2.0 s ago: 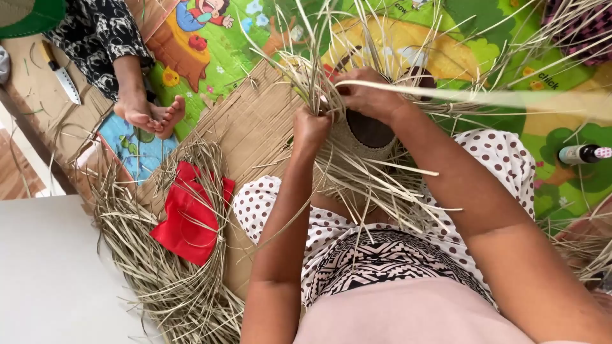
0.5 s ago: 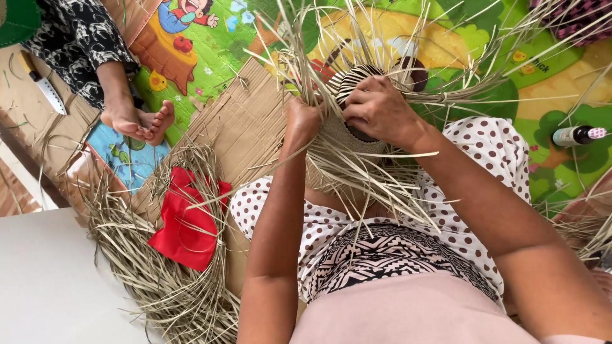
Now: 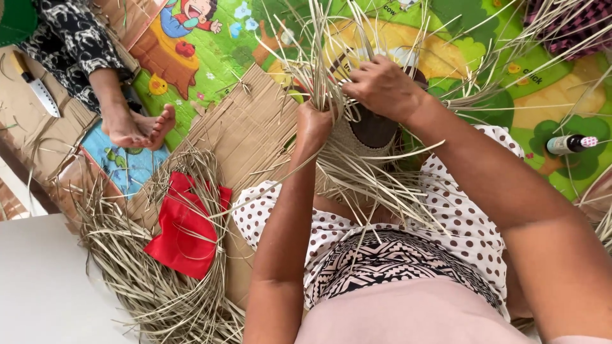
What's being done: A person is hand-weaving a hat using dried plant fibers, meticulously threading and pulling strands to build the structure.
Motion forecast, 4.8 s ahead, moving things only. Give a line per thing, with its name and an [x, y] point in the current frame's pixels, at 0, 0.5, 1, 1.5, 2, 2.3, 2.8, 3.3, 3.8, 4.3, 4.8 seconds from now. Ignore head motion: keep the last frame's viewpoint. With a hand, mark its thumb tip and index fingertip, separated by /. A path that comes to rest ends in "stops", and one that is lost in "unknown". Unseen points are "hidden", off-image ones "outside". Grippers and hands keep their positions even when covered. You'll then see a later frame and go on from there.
partly woven straw hat on wooden mold: [363, 122] [360, 126] [363, 133] [354, 129] [357, 126] [353, 118] [344, 117] [349, 116] [355, 117] [354, 119] [350, 124]
left hand: [339, 107]/[335, 110] [337, 103]/[331, 110] [314, 100]/[308, 101] [322, 136]/[319, 140] [328, 150]/[331, 158] [355, 163]/[338, 159] [361, 163]/[343, 162] [366, 162]/[349, 166] [359, 172]/[350, 169] [358, 173]/[353, 168] [371, 176]/[359, 174]

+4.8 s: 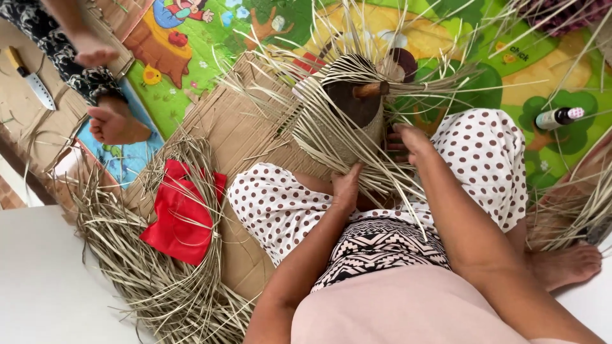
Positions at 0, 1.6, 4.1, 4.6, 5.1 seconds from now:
partly woven straw hat on wooden mold: [342, 110] [329, 119] stops
left hand: [366, 162]/[354, 161] [214, 252]/[205, 247] [302, 224]/[304, 222] [163, 292]/[163, 290] [236, 302]/[232, 304]
right hand: [397, 122]/[396, 124] [290, 140]/[282, 140] [374, 210]/[361, 205] unknown

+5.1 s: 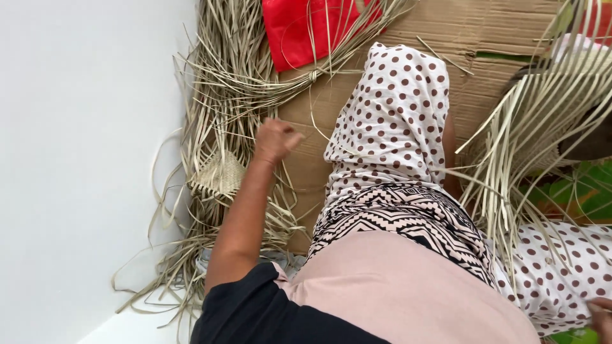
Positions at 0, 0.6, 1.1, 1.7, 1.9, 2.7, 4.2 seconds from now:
partly woven straw hat on wooden mold: [564, 110] [564, 110] [564, 110] [564, 110] [564, 110] [564, 110] [562, 148]
single dried fiber strand: hidden [484, 188] [610, 186] [595, 119] [576, 127] [591, 127] [573, 131]
left hand: [298, 137]/[292, 134] [413, 126]/[428, 118] [453, 98]/[469, 94] outside outside [577, 169]/[581, 171] [543, 102]/[536, 118]
right hand: [584, 302]/[584, 295] [551, 231]/[568, 202] outside outside outside [607, 148]/[604, 147] outside

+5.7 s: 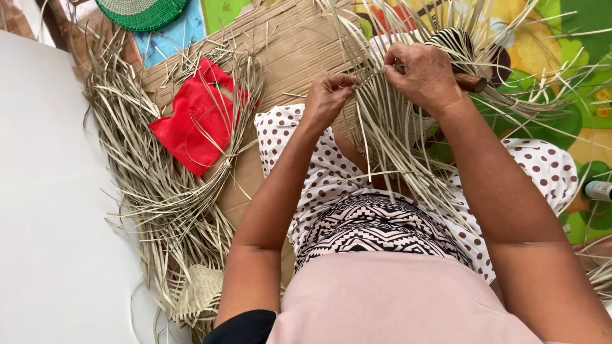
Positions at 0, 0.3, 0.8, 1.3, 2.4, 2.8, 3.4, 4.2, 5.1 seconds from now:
partly woven straw hat on wooden mold: [411, 94] [418, 88] [417, 86] [419, 84] [416, 84] [419, 84] [418, 84] [421, 86] [412, 86]
left hand: [355, 88]/[358, 82] [362, 87]/[363, 81] [351, 89]/[354, 84] [355, 94]/[357, 89] [360, 87]/[360, 84] [364, 90]/[364, 85] [363, 89]/[366, 89] [366, 88]/[369, 82] [370, 89]/[368, 81]
right hand: [389, 65]/[394, 65] [393, 61]/[398, 63] [420, 111]/[419, 75] [365, 89]/[360, 88] [355, 80]/[351, 72] [365, 89]/[362, 82] [356, 83]/[356, 82] [371, 91]/[372, 83] [361, 84]/[360, 78]

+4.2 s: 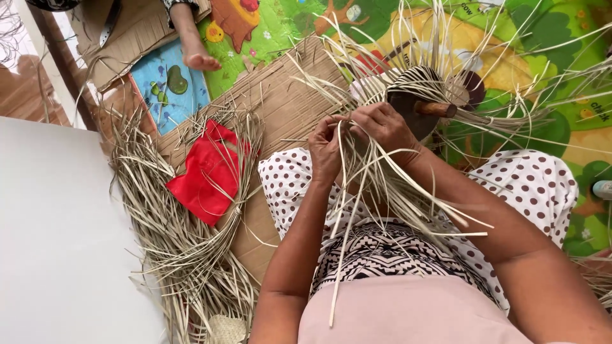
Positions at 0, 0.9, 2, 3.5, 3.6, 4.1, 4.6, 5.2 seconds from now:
left hand: [346, 123]/[347, 118] [348, 124]/[345, 117] [348, 120]/[347, 121] [351, 122]/[352, 117] [349, 122]/[352, 118] [354, 105]/[354, 101] [351, 107]/[352, 104] [354, 107]/[355, 98]
right hand: [350, 125]/[349, 119] [340, 120]/[338, 116] [348, 112]/[346, 107] [350, 105]/[348, 106] [345, 93]/[341, 98] [364, 113]/[360, 111] [344, 92]/[351, 89] [362, 105]/[363, 93]

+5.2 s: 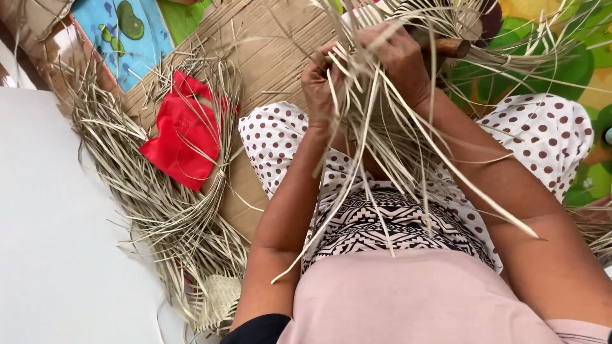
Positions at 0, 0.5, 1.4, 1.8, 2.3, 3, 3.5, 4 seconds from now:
partly woven straw hat on wooden mold: [392, 57] [398, 56] [402, 58] stops
left hand: [341, 56]/[342, 45] [351, 54]/[353, 56] [353, 58]/[357, 59] [355, 63]/[357, 49] [353, 56]/[355, 56] [355, 59]/[359, 56] [357, 62]/[360, 44] [360, 59]/[358, 56]
right hand: [349, 53]/[350, 38] [357, 64]/[357, 60] [368, 66]/[361, 59] [353, 47]/[356, 40] [364, 60]/[363, 56] [357, 38]/[359, 34] [364, 51]/[365, 43] [398, 62]/[394, 46]

